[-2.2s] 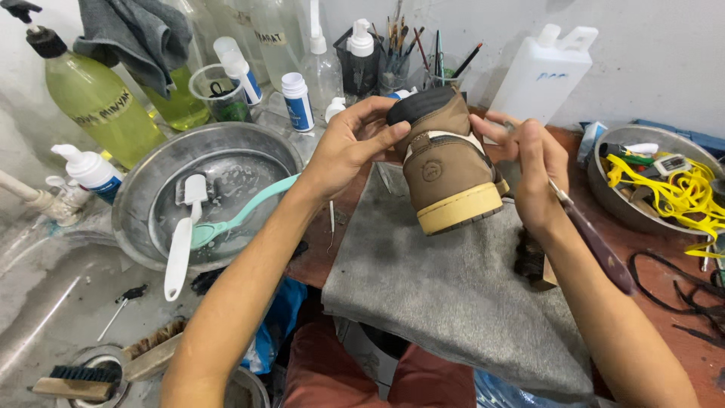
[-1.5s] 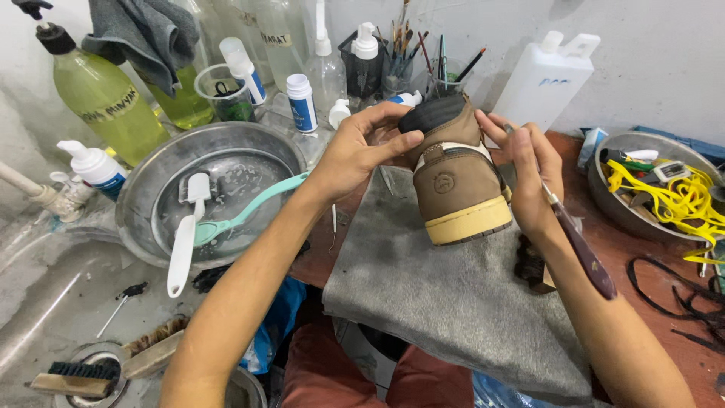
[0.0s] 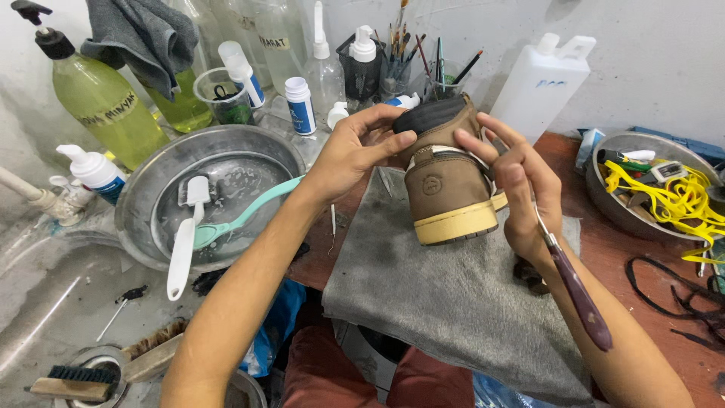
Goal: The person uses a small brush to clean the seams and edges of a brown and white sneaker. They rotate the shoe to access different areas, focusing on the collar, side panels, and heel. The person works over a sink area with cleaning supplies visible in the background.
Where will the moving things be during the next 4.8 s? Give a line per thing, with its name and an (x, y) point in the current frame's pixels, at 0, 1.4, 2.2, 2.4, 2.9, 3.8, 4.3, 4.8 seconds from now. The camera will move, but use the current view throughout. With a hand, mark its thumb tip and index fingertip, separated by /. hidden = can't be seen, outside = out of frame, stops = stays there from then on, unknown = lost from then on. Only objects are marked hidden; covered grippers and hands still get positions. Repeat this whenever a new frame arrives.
brown and white high-top sneaker: (447, 172) (453, 176) (474, 191) (474, 200) (477, 217) (463, 228) (463, 231) (473, 227)
palette knife with dark wooden handle: (561, 261) (559, 264) (589, 303) (600, 315) (616, 319) (617, 303) (622, 316) (630, 239)
left hand: (412, 136)/(415, 120) (423, 140)/(423, 118) (478, 172)/(457, 134) (475, 167)/(458, 132) (460, 165)/(457, 190) (443, 186)/(455, 197) (444, 181)/(444, 203) (457, 180)/(452, 206)
right hand: (516, 161)/(495, 190) (500, 162)/(496, 186) (526, 202)/(555, 218) (549, 213)/(558, 226) (541, 215)/(540, 227) (530, 188)/(508, 218) (570, 218)/(524, 250) (524, 170)/(534, 155)

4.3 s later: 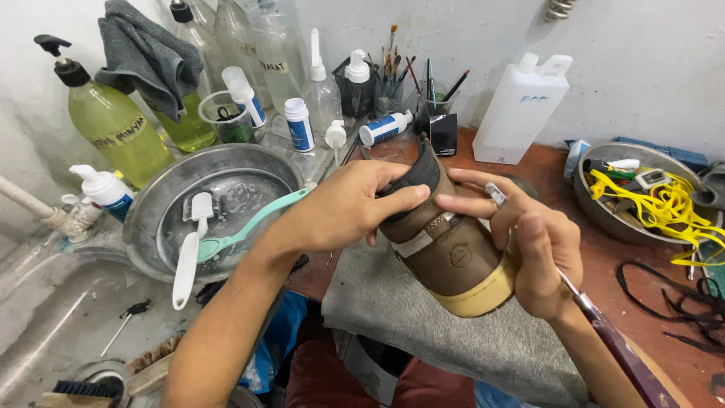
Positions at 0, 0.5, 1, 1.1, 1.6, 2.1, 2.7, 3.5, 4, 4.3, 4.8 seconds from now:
brown and white high-top sneaker: (446, 236) (457, 233) (456, 233) (460, 231) (464, 234) (464, 225) (467, 223) (467, 225) (474, 220) (472, 216) (470, 204)
palette knife with dark wooden handle: (586, 306) (599, 241) (595, 241) (596, 221) (599, 231) (608, 235) (608, 259) (606, 266) (611, 252) (600, 242) (600, 237)
left hand: (429, 191)/(430, 212) (439, 190)/(438, 214) (441, 186)/(440, 215) (443, 186)/(444, 211) (448, 187)/(440, 215) (446, 182)/(446, 209) (446, 181)/(442, 209) (453, 186)/(447, 214) (462, 205)/(425, 219) (463, 198)/(420, 215) (462, 172)/(435, 204)
right hand: (533, 219)/(502, 252) (502, 180)/(510, 167) (487, 206)/(510, 207) (494, 186)/(511, 195) (496, 189)/(520, 201) (503, 187)/(524, 201) (504, 192)/(527, 210) (503, 207)/(526, 226) (510, 186)/(530, 204) (510, 183)/(531, 197) (511, 176)/(533, 192)

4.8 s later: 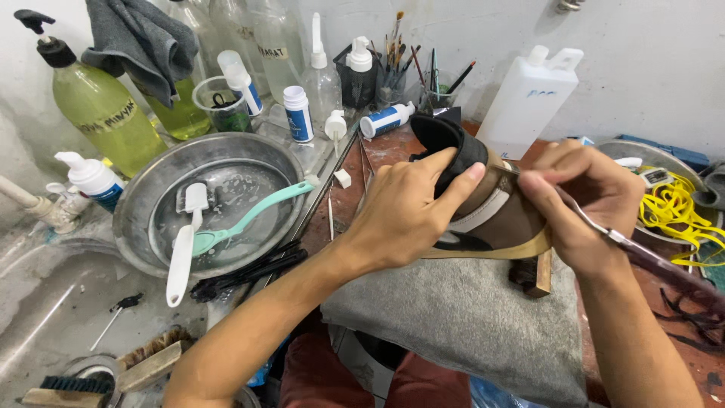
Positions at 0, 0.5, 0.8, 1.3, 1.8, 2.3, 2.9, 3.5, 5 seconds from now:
palette knife with dark wooden handle: (617, 238) (616, 230) (610, 229) (617, 239) (620, 234) (617, 237) (608, 247) (620, 262) (627, 234)
left hand: (478, 168)/(447, 200) (482, 157)/(447, 183) (486, 145)/(443, 172) (489, 159)/(452, 184) (489, 156)/(454, 185) (487, 155)/(452, 185) (487, 158)/(455, 185) (487, 153)/(456, 182) (489, 157)/(463, 186)
right hand: (525, 173)/(548, 189) (529, 157)/(545, 176) (531, 152)/(549, 170) (535, 166)/(557, 186) (533, 167)/(558, 186) (532, 167)/(556, 188) (531, 167)/(555, 190) (535, 173)/(556, 197) (533, 166)/(567, 190)

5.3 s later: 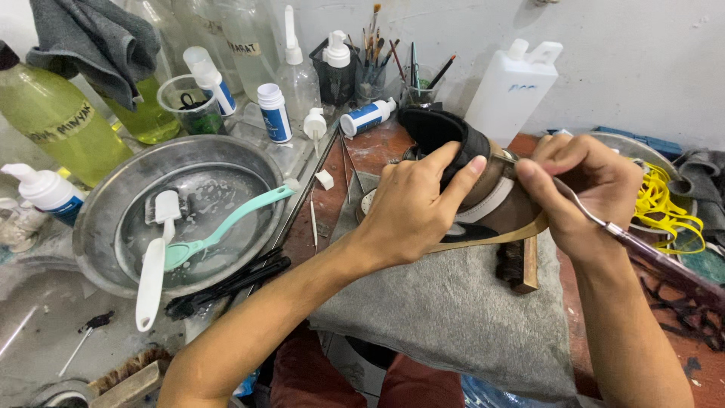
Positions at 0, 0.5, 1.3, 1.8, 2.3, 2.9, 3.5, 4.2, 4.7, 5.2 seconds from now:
right hand: (521, 161)/(557, 183) (524, 159)/(562, 184) (521, 165)/(555, 190) (520, 164)/(552, 190) (514, 180)/(548, 198) (522, 157)/(555, 181) (520, 178)/(561, 200) (522, 160)/(557, 183) stops

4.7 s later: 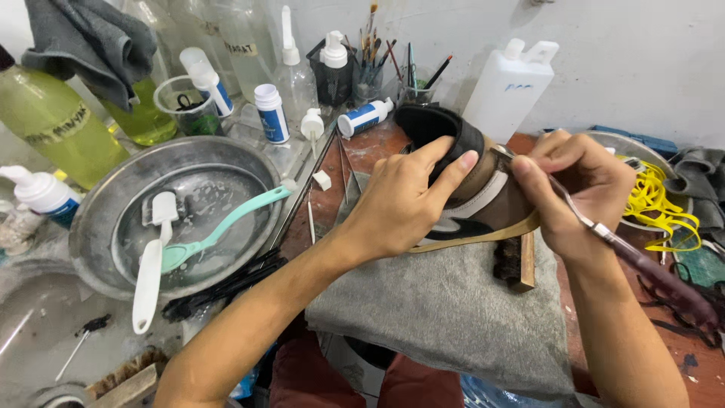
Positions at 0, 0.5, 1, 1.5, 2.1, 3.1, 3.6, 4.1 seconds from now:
brown and white high-top sneaker: (470, 193) (467, 191) (463, 193) (461, 196) (444, 227) (428, 219) stops
palette knife with dark wooden handle: (604, 233) (604, 231) (602, 244) (608, 239) (585, 261) (566, 214) stops
left hand: (471, 157)/(440, 183) (468, 153)/(443, 178) (466, 153)/(440, 180) (464, 169)/(439, 175) (457, 176)/(419, 192) (440, 149)/(453, 155) stops
right hand: (519, 156)/(551, 182) (519, 157)/(552, 182) (515, 168)/(545, 193) (518, 170)/(544, 190) (511, 176)/(531, 200) (489, 150)/(509, 167) (486, 155)/(508, 171) (482, 164)/(503, 179)

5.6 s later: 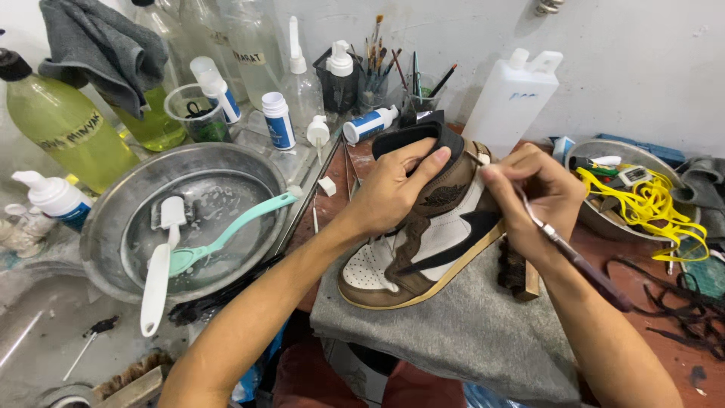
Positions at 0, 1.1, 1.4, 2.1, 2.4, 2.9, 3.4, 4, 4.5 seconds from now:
palette knife with dark wooden handle: (551, 232) (581, 214) (581, 214) (586, 228) (583, 226) (575, 235) (566, 245) (556, 248) (545, 252)
right hand: (485, 166)/(493, 177) (503, 160)/(516, 174) (506, 156)/(520, 172) (494, 176)/(516, 189) (491, 177)/(511, 194) (480, 188)/(503, 200) (481, 182)/(501, 196) (467, 191)/(487, 205) (465, 191)/(486, 206)

